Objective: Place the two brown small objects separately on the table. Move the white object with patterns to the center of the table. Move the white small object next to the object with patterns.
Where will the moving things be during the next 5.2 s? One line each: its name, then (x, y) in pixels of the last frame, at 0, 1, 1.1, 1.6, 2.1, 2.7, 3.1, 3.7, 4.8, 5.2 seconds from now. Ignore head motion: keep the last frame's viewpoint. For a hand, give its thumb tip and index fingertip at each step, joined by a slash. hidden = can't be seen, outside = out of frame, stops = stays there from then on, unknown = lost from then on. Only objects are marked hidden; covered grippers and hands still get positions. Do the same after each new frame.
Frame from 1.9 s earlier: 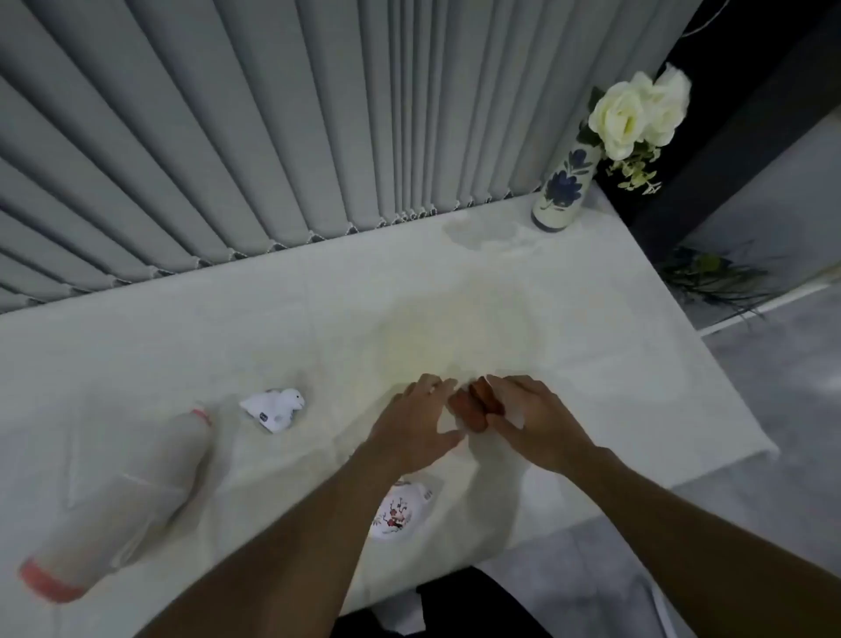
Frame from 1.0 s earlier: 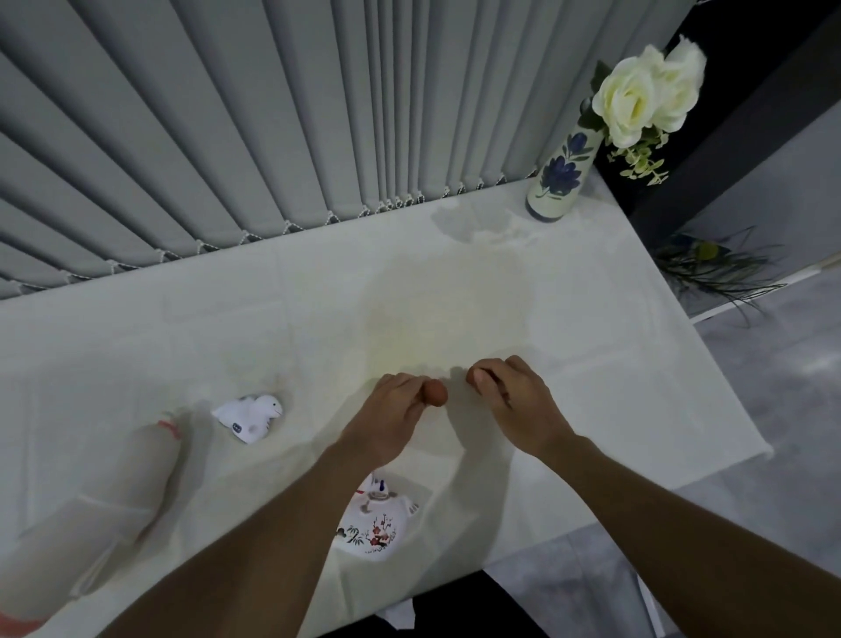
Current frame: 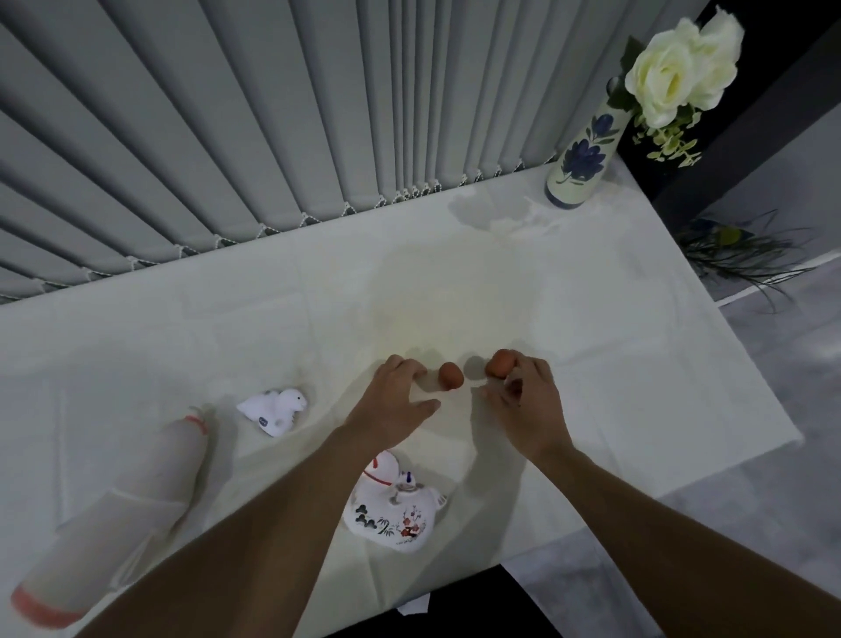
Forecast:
white patterned ceramic horse figurine: (393, 506) (402, 469) (407, 442) (404, 435) stops
small white ceramic animal figurine: (273, 410) (273, 410) (273, 410) (273, 410) (290, 399) (312, 384) (315, 408) stops
tall white bottle-shaped doll: (116, 521) (116, 521) (116, 521) (116, 521) (116, 521) (116, 521) (116, 521) (116, 521) (116, 521) (83, 518)
left hand: (438, 398)/(427, 373) (397, 462)/(391, 422) (397, 440)/(383, 414) (385, 444)/(389, 418) (323, 424)/(307, 363) (326, 406)/(307, 372) (327, 432)/(311, 387) (307, 437)/(291, 365) (204, 482)/(165, 427) (194, 482)/(160, 442)
right hand: (488, 388)/(496, 367) (451, 444)/(501, 413) (451, 446)/(501, 413) (452, 444)/(501, 414) (362, 500)/(464, 453) (346, 470)/(451, 455) (347, 469)/(449, 454) (343, 475)/(442, 455) (233, 526)/(276, 448) (235, 523)/(279, 447)

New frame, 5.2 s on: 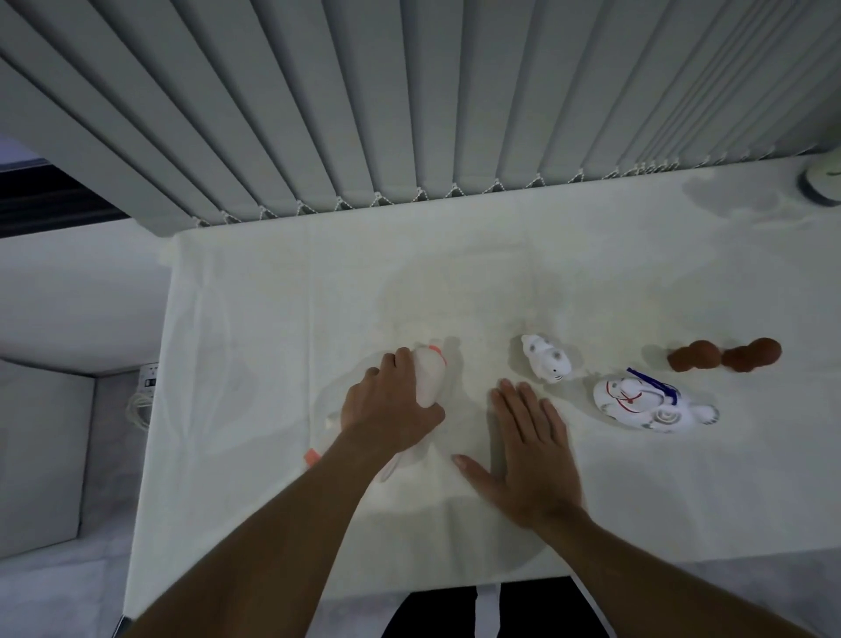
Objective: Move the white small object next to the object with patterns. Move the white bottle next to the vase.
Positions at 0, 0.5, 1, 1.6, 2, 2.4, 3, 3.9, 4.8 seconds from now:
tall white bottle-shaped doll: (388, 406) (387, 416) (403, 367) (622, 210) (796, 151) outside outside (833, 121) (840, 114)
left hand: (441, 403)/(407, 361) (427, 436)/(379, 382) (441, 396)/(388, 337) (643, 262)/(591, 176) (814, 208)/(764, 119) outside/(827, 94) outside/(830, 82) outside/(825, 88) outside/(826, 102)
right hand: (462, 452)/(499, 392) (461, 454)/(499, 393) (463, 458)/(499, 395) (647, 480)/(686, 452) (765, 384)/(806, 363) (791, 332)/(832, 312) (775, 336)/(812, 320) (773, 335)/(807, 321) (774, 334)/(805, 320)

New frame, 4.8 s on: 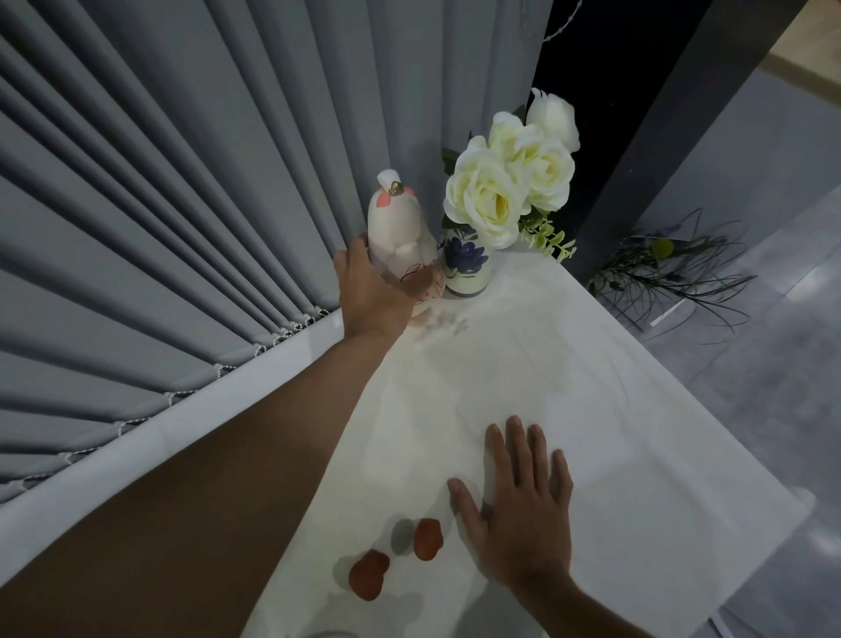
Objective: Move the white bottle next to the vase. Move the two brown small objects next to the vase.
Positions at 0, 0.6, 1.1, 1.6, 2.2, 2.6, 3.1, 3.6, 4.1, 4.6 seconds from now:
small brown clay figurine: (368, 575) (368, 575) (368, 575) (384, 496) (398, 442) (410, 422) (460, 315) (462, 307) (464, 316) (459, 317)
small brown clay figurine: (427, 538) (427, 538) (427, 538) (433, 516) (472, 372) (498, 306) stops
left hand: (437, 268)/(381, 239) (408, 385)/(375, 341) (395, 616)/(375, 531) (389, 503)/(396, 486) (408, 460)/(413, 440) (427, 433)/(422, 406) (465, 328)/(458, 303) (478, 321)/(460, 293) (484, 322)/(459, 297) (478, 322)/(460, 302)
right hand: (456, 478)/(494, 429) (462, 487)/(496, 436) (429, 572)/(452, 500) (431, 531)/(435, 488) (464, 384)/(475, 394) (489, 323)/(494, 321) (496, 322)/(500, 310) stops

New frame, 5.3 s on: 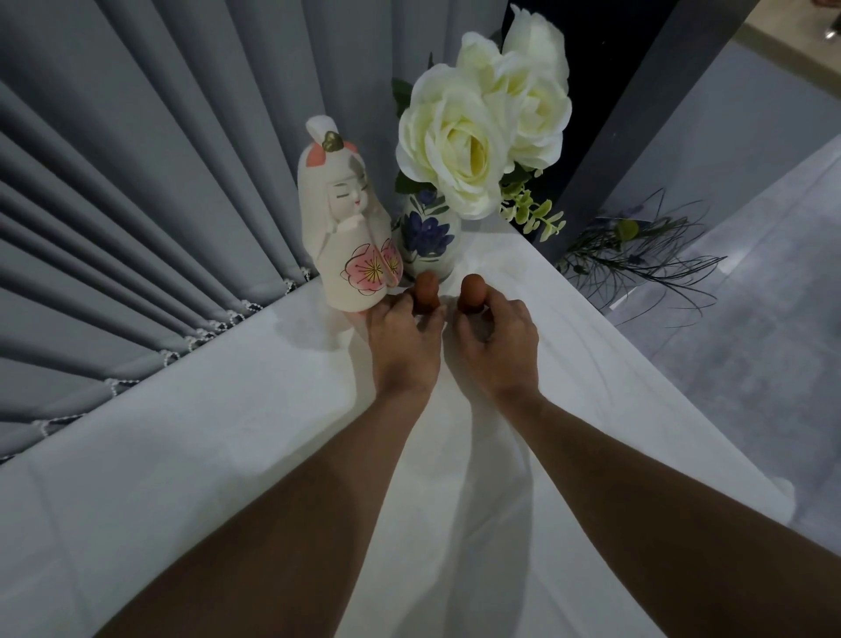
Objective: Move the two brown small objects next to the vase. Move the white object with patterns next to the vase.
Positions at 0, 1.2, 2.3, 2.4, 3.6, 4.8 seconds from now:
white patterned ceramic horse figurine: outside outside (319, 492) (338, 450) (382, 345) (385, 346)
left hand: (444, 306)/(424, 309) outside (324, 546)/(312, 475) (342, 498)/(329, 433) (391, 391)/(355, 330) outside
right hand: (462, 314)/(469, 303) (405, 616)/(461, 536) (412, 515)/(454, 441) (412, 517)/(455, 445) (410, 513)/(449, 448) (349, 552)/(429, 489)

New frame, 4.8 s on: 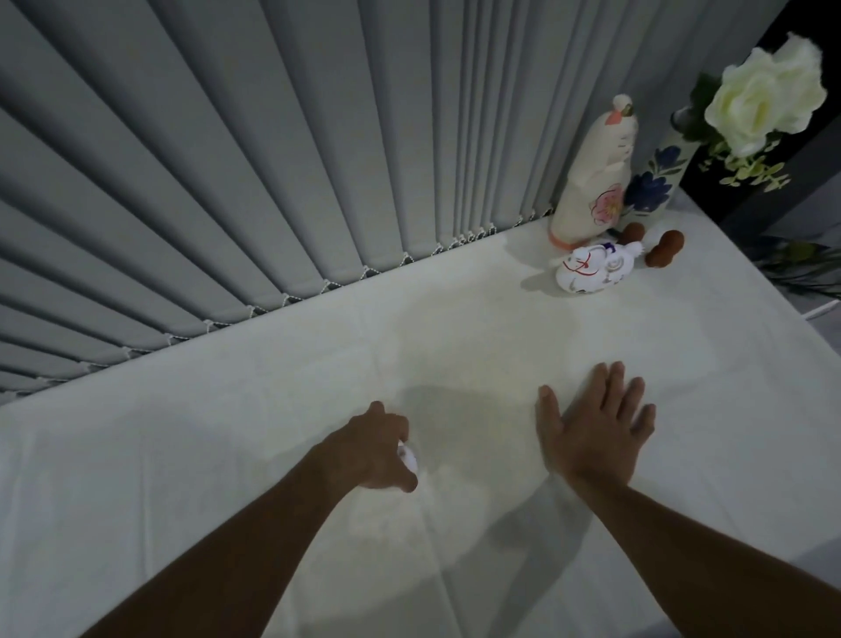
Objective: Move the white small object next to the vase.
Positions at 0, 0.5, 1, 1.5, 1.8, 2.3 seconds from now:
small white ceramic animal figurine: (406, 459) (455, 366) (515, 292) (534, 253) (529, 258) (527, 260)
left hand: (419, 482)/(408, 441) (481, 384)/(452, 366) (538, 306)/(506, 291) (550, 268)/(526, 255) (540, 274)/(530, 247) (545, 283)/(520, 238)
right hand: (548, 391)/(606, 373) (547, 390)/(601, 360) (563, 373)/(592, 340) stops

